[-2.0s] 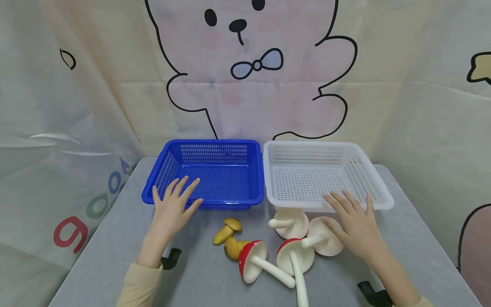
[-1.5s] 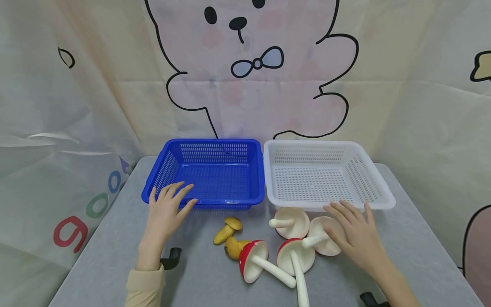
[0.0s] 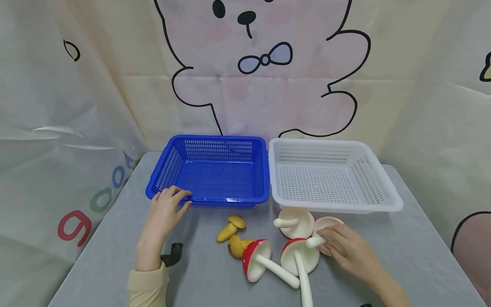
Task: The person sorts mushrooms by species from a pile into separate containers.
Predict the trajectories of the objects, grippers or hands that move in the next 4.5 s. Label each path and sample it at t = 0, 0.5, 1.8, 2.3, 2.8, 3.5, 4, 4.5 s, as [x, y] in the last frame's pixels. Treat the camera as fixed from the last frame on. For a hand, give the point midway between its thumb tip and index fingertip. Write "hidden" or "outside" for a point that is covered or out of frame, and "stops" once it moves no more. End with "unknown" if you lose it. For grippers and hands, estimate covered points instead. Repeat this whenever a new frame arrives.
red-capped toy mushroom with white stem: [324, 239] [325, 238] [330, 235] [327, 231] [315, 219] [290, 202] [278, 190] [262, 179]
right hand: [325, 242] [327, 241] [335, 236] [332, 231] [319, 217] [293, 198] [281, 184] [265, 169]

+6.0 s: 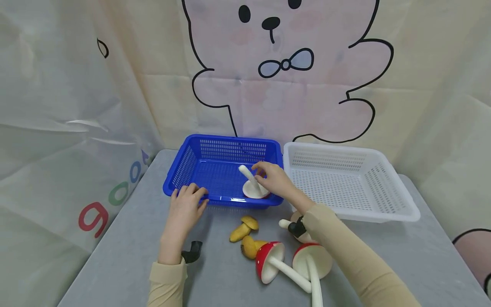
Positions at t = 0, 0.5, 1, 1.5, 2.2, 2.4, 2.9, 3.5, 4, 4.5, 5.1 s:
right hand: [256, 173] [261, 176] [269, 182] [279, 191] [292, 211] [296, 216] [307, 232] [313, 247] [315, 250] [316, 251] [319, 248]

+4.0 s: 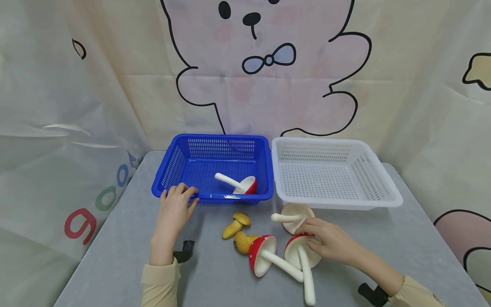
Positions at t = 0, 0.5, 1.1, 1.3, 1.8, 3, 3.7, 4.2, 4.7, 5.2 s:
red-capped toy mushroom with white stem: [304, 258] [304, 258] [305, 253] [306, 249] [306, 237] [274, 190] [257, 166] [253, 159] [250, 158] [247, 167]
right hand: [305, 240] [305, 242] [308, 239] [309, 236] [309, 222] [276, 173] [263, 147] [260, 142] [260, 143] [254, 150]

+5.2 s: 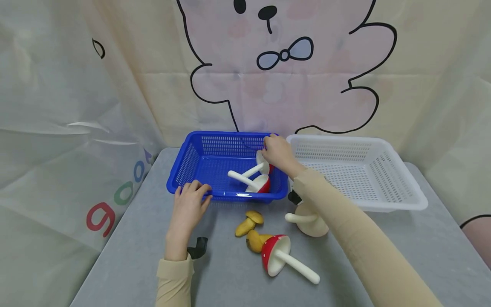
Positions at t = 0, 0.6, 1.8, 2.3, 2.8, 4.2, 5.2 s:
right hand: [268, 148] [272, 149] [283, 178] [290, 198] [293, 217] [299, 222] [300, 211]

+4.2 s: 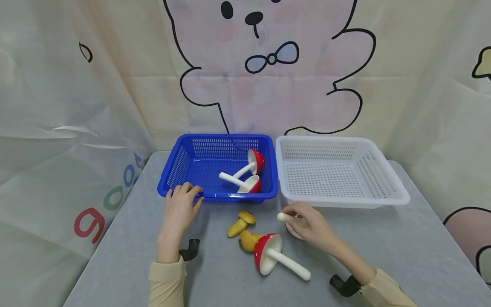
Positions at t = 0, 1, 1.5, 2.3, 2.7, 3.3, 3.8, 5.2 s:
red-capped toy mushroom with white stem: [297, 223] [296, 222] [289, 214] [267, 187] [253, 172] [231, 167] [218, 173] [207, 174]
right hand: [289, 220] [289, 209] [285, 198] [268, 168] [256, 151] [233, 148] [220, 154] [230, 157]

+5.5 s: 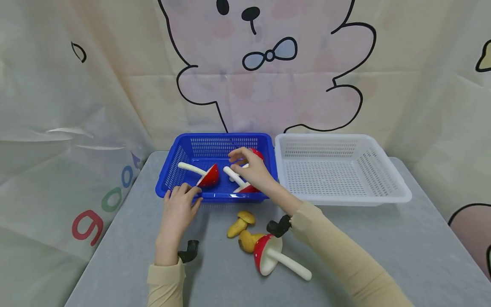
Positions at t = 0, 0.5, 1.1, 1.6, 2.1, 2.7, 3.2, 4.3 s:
right hand: [233, 162] [241, 174] [250, 190] [260, 207] [272, 227] [284, 243] [286, 260] [284, 260]

